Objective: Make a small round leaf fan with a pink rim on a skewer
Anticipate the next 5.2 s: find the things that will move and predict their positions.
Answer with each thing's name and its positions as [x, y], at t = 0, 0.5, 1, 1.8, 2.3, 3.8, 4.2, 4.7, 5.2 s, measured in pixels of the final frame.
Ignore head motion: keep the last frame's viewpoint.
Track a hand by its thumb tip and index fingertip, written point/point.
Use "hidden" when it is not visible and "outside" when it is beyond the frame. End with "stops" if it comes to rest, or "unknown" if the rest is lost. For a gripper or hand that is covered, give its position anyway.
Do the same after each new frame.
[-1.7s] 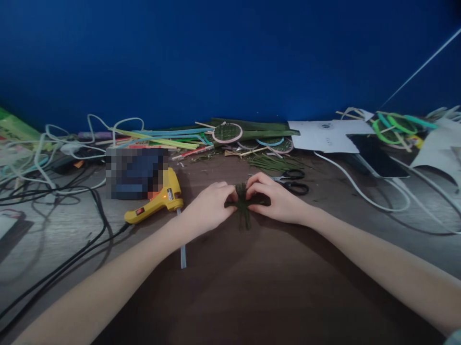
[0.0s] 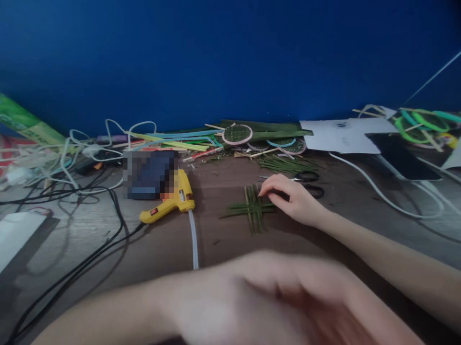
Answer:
right hand: [270, 193]/[263, 198] [274, 192]/[261, 198] [276, 195]/[257, 202] [261, 206]/[260, 210] [263, 207]/[262, 213] [257, 213]/[261, 215] [257, 212]/[262, 216] [258, 211]/[262, 215] [263, 212]/[263, 216]

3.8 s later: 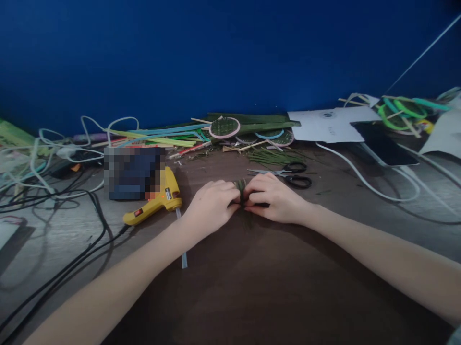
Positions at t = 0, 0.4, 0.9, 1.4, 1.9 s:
left hand: [236, 203]/[234, 207] [237, 201]/[237, 209] [239, 207]/[237, 206] [241, 208]/[238, 204] [242, 208]/[245, 202]
right hand: [245, 208]/[250, 209] [245, 206]/[250, 210] [246, 206]/[251, 209] [251, 206]/[251, 210] [257, 196]/[254, 197]

